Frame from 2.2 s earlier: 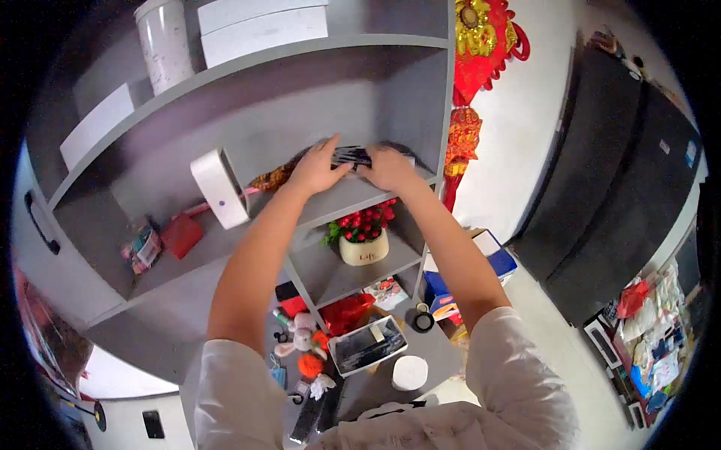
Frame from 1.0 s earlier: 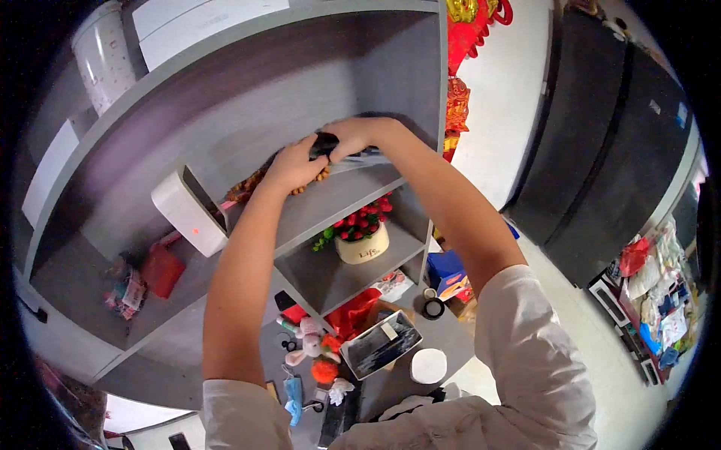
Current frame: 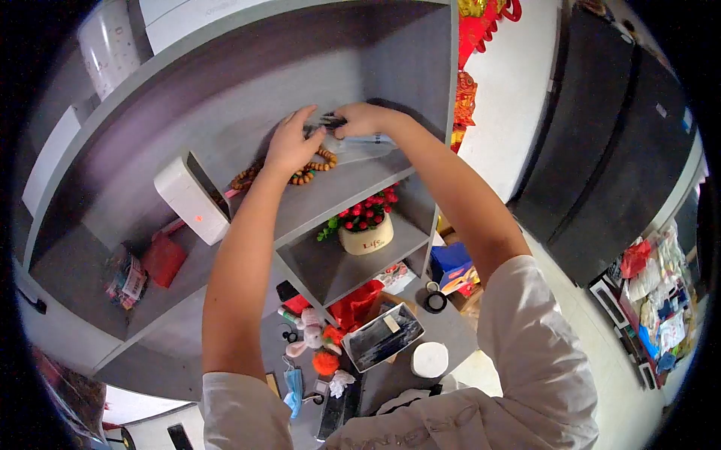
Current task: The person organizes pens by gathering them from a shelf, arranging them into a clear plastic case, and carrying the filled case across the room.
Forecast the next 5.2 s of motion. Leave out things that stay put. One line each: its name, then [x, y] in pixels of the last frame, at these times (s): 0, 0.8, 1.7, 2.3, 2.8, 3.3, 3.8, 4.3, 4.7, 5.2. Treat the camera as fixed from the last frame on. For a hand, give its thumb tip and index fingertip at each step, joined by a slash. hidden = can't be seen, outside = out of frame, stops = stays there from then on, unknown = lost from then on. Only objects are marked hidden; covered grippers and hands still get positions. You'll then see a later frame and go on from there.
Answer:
bunch of black pens: [331, 121] [326, 123] [337, 124] [338, 121] [336, 134] [338, 127] [370, 183] [377, 331] [373, 341] [378, 334]
left hand: [321, 129]/[313, 106] [313, 123]/[305, 110] [324, 134]/[315, 122] [320, 130]/[316, 106] [328, 148]/[323, 129] [316, 144]/[303, 116] [346, 225]/[336, 181] [352, 351]/[338, 336] [361, 354]/[343, 340] [364, 348]/[357, 334]
right hand: [337, 139]/[338, 126] [339, 128]/[336, 117] [336, 125]/[331, 118] [340, 123]/[338, 111] [343, 145]/[342, 125] [352, 131]/[352, 123] [381, 194]/[366, 172] [380, 328]/[373, 321] [371, 351]/[361, 334] [400, 348]/[383, 324]

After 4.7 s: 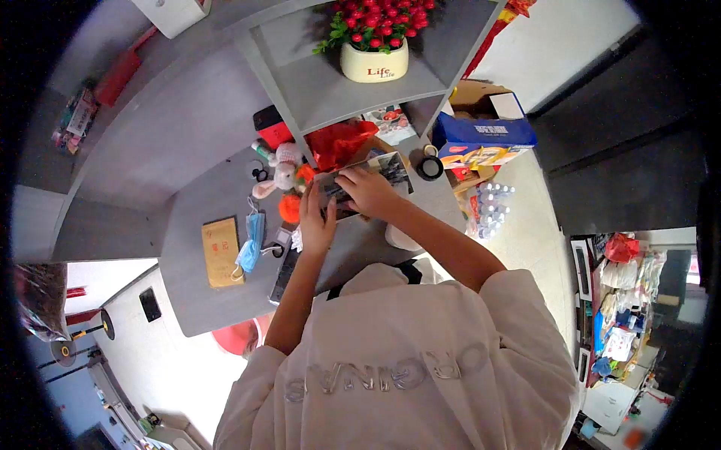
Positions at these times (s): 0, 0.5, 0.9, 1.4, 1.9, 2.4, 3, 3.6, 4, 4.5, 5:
bunch of black pens: [351, 188] [358, 181] [363, 182] [368, 175] [367, 180] [366, 177] [375, 171] [374, 179] [367, 177] stops
left hand: [333, 201]/[316, 180] [338, 195]/[333, 175] [342, 198]/[334, 172] [371, 202]/[345, 161] [350, 201]/[349, 178] [366, 196]/[351, 164] [374, 200]/[355, 161] [374, 208]/[359, 168] [364, 211]/[351, 170] [352, 231]/[338, 198] [347, 255]/[345, 246]
right hand: [346, 200]/[339, 177] [381, 205]/[368, 169] [388, 191]/[371, 162] [390, 197]/[381, 187] [382, 188]/[380, 157] [374, 177]/[373, 157] [398, 160]/[396, 138] [389, 193]/[384, 160] [388, 200]/[381, 164] [387, 204]/[382, 169] [382, 244]/[377, 223]

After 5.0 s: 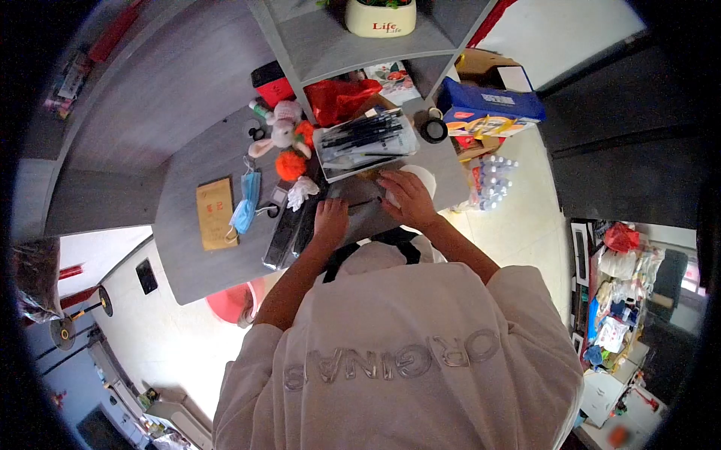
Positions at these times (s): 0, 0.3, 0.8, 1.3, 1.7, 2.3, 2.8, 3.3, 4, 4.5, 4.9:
bunch of black pens: [363, 135] [363, 135] [363, 135] [363, 135] [365, 136] [367, 134] [365, 136] [381, 124] [487, 282] [487, 371] [483, 380]
clear plastic case: [365, 145] [365, 145] [365, 145] [369, 140] [367, 142] [369, 141] [367, 143] [382, 132] [482, 286] [484, 372] [481, 380]
single black pen: [356, 204] [361, 203] [374, 163] [379, 161] hidden hidden hidden hidden hidden hidden hidden
left hand: [345, 216]/[344, 206] [346, 209]/[344, 207] [346, 174]/[348, 165] [351, 172]/[353, 165] [355, 171]/[352, 161] [354, 175]/[341, 150] [345, 180]/[310, 130] [350, 169]/[320, 107] [440, 271]/[490, 225] [466, 355]/[513, 343] [469, 369]/[506, 356]
right hand: [384, 202]/[379, 179] [388, 195]/[386, 170] [414, 166]/[419, 143] [411, 161]/[411, 152] [410, 158]/[407, 133] [407, 162]/[413, 105] [408, 164]/[404, 101] [427, 163]/[435, 99] [469, 322]/[524, 303] [458, 390]/[494, 393] [461, 396]/[480, 393]

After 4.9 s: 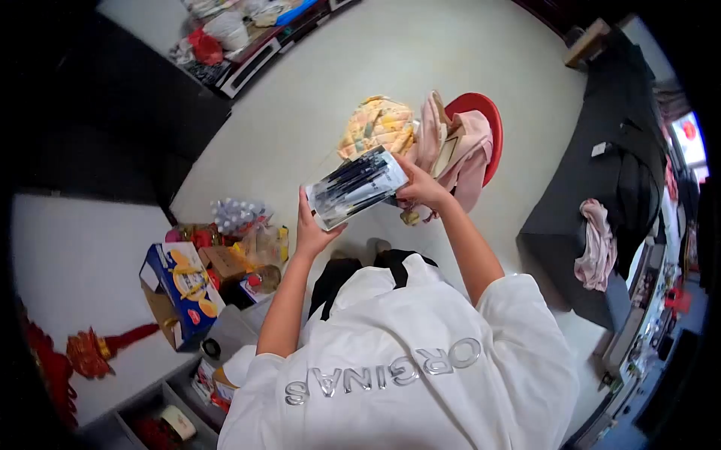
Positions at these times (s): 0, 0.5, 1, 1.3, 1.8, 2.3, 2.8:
bunch of black pens: [355, 184] [366, 140] [383, 136] stops
clear plastic case: [356, 188] [366, 143] [383, 139] stops
left hand: [345, 224]/[300, 188] [342, 164]/[326, 121] [362, 146]/[361, 112] [363, 149]/[361, 116] [356, 153]/[351, 119] [371, 201]/[392, 171] [415, 300]/[444, 293]
right hand: [397, 196]/[388, 156] [388, 162]/[400, 132] [395, 157]/[411, 138] [400, 163]/[418, 147] [393, 167]/[411, 149] [388, 209]/[412, 198] [415, 310]/[441, 321]

